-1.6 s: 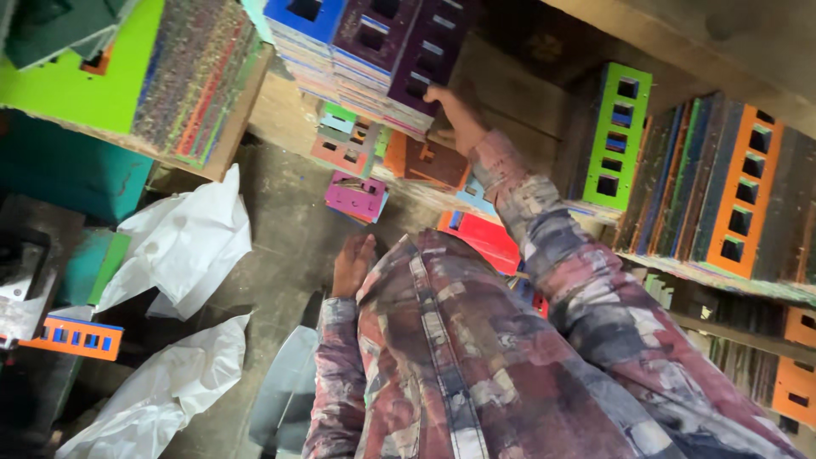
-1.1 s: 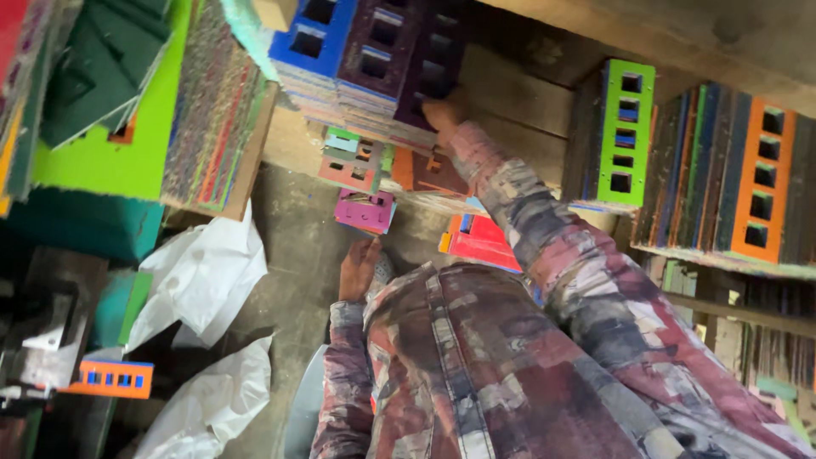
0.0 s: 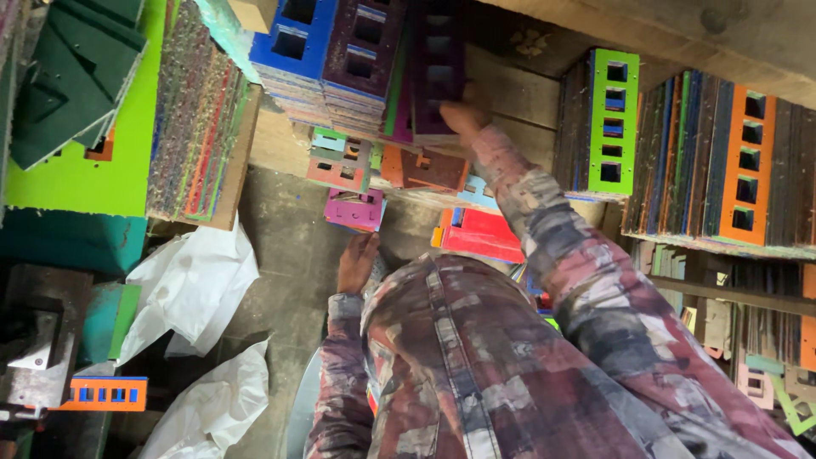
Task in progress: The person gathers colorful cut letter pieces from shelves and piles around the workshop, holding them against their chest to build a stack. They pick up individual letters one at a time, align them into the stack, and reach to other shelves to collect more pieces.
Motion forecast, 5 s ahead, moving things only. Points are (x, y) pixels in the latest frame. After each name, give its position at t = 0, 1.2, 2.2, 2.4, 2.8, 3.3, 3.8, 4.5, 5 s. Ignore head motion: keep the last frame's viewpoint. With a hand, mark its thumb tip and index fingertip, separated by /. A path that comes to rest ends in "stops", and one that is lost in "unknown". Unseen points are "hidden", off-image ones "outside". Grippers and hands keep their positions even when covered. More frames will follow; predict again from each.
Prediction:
purple-topped stack of cut plates: (437, 69) (435, 225) (473, 303) (462, 312) (453, 312) (445, 303) (442, 301) (437, 301) (434, 300)
left hand: (379, 227)/(374, 226) (458, 228)/(439, 201) (494, 309)/(451, 272) (476, 307)/(450, 267) (457, 304)/(442, 264) (442, 295)/(430, 271) (440, 294)/(430, 269) (436, 294)/(424, 266) (434, 293)/(422, 266)
right hand: (434, 98)/(441, 76) (482, 282)/(479, 210) (527, 349)/(481, 282) (507, 329)/(475, 271) (494, 311)/(466, 259) (486, 313)/(463, 282) (485, 309)/(460, 275) (485, 299)/(453, 279) (479, 307)/(449, 285)

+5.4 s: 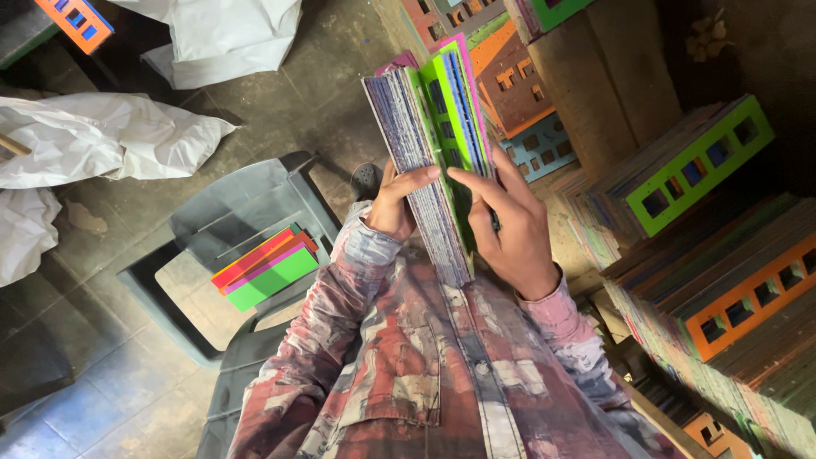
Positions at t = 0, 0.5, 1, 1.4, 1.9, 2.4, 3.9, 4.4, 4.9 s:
right hand: (471, 202)/(461, 163) (449, 210)/(461, 158) (447, 214)/(454, 163) (465, 206)/(450, 166) (465, 203)/(457, 158) (450, 210)/(454, 161) (437, 222)/(443, 168) (438, 222)/(441, 172) (435, 226)/(437, 176)

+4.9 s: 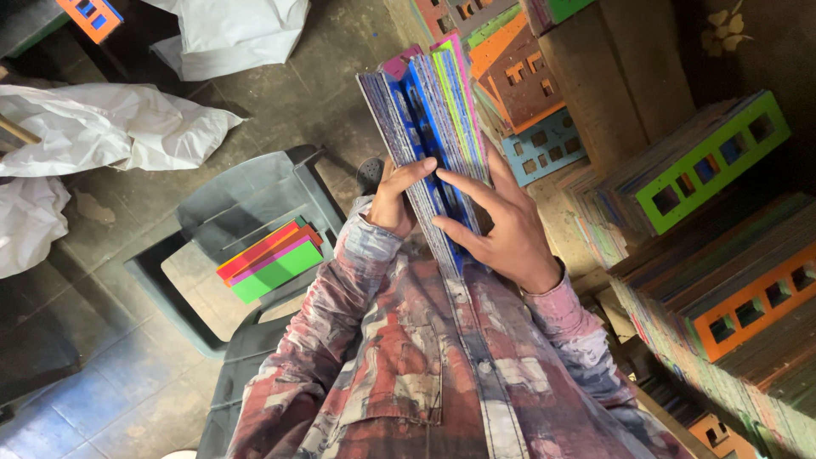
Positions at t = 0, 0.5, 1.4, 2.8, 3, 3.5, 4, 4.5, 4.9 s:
purple-topped stack of cut plates: (433, 161) (432, 160) (434, 159) (430, 154) (432, 153) (435, 151) (426, 152) (443, 170) (474, 188)
left hand: (429, 164)/(441, 136) (429, 161)/(439, 134) (429, 160)/(441, 132) (424, 156)/(436, 125) (425, 156)/(439, 127) (433, 156)/(445, 129) (434, 156)/(444, 139) (452, 169)/(465, 143) (488, 200)/(479, 141)
right hand: (440, 220)/(443, 170) (438, 220)/(437, 179) (449, 215)/(437, 175) (433, 234)/(429, 178) (439, 228)/(431, 175) (433, 237)/(431, 189) (434, 235)/(437, 164) (447, 235)/(474, 156) (457, 259)/(470, 187)

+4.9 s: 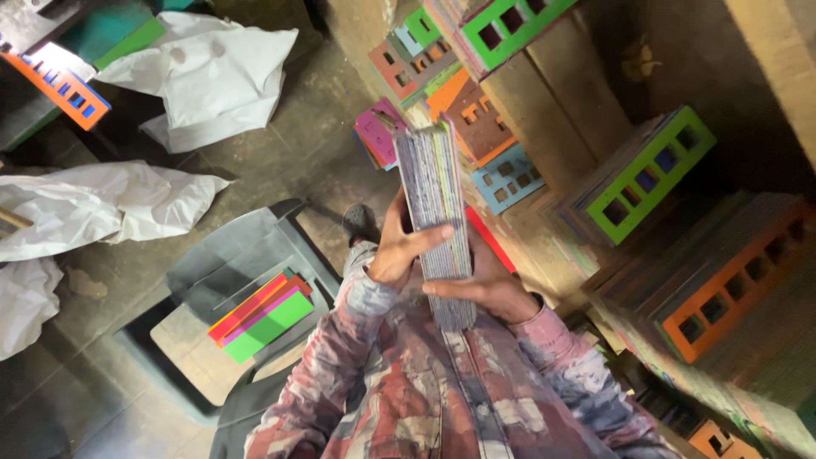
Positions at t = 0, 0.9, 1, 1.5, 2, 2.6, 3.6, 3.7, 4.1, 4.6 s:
purple-topped stack of cut plates: (437, 223) (473, 246) (469, 239) (458, 223) (503, 207) (535, 168) (597, 143) (596, 142) (606, 142) (586, 145)
left hand: (450, 233)/(437, 180) (414, 213)/(501, 196) (417, 207)/(497, 196) (441, 193)/(481, 198) (491, 182)/(520, 192) (534, 195)/(526, 172) (613, 165)/(605, 163) (602, 167)/(593, 144) (621, 166)/(567, 97) (637, 124)/(606, 108)
right hand: (430, 291)/(436, 223) (486, 293)/(431, 265) (475, 286)/(425, 261) (462, 296)/(457, 268) (457, 266)/(485, 246) (478, 219)/(520, 224) (532, 155)/(588, 174) (533, 156)/(587, 173) (532, 167)/(596, 174) (515, 201)/(557, 197)

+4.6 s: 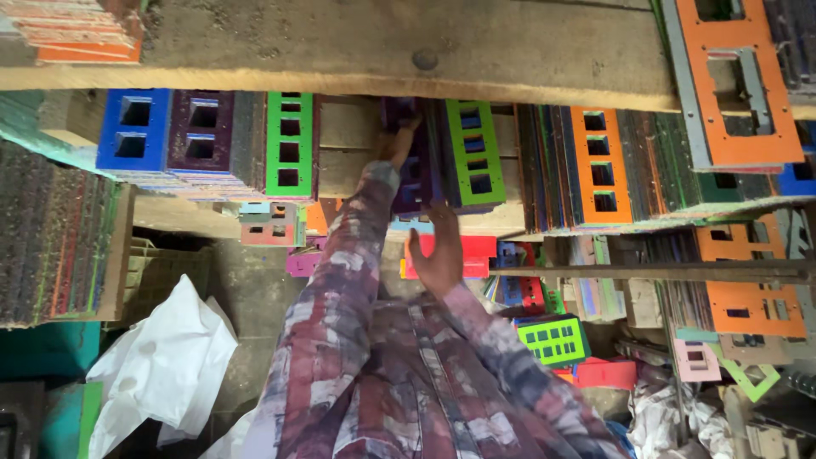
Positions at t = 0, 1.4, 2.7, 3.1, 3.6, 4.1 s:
purple-topped stack of cut plates: (409, 156) (426, 161) (417, 154) stops
green-topped stack of cut plates: (289, 143) (289, 143) (289, 143) (289, 143) (285, 134) (333, 147)
left hand: (426, 102)/(402, 106) (404, 141)/(413, 157) (374, 204)/(405, 192) (326, 259)/(351, 247) (273, 286)/(295, 275) (312, 237)/(317, 227)
right hand: (414, 231)/(433, 201) (486, 142)/(471, 145) (505, 202)/(453, 208) (355, 203)/(344, 222) (298, 154)/(292, 167) (356, 178)/(356, 196)

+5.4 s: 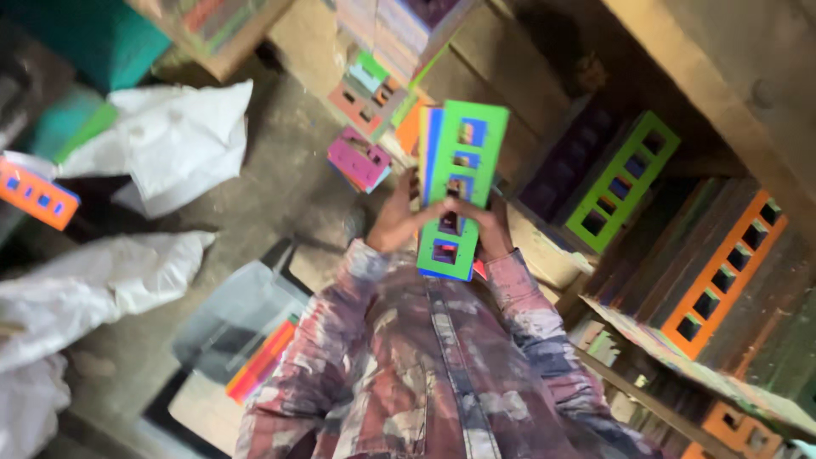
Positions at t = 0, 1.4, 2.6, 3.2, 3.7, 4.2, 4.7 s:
green-topped stack of cut plates: (458, 189) (343, 311) (345, 303) (345, 301) (343, 299) (345, 297) (346, 292)
left hand: (448, 209)/(427, 174) (319, 309)/(351, 252) (318, 301)/(348, 251) (317, 299)/(347, 250) stops
right hand: (449, 202)/(450, 183) (381, 313)/(367, 262) (397, 293)/(366, 265) (395, 298)/(364, 271) (382, 311)/(361, 269) (379, 314)/(361, 263) (384, 305)/(363, 275)

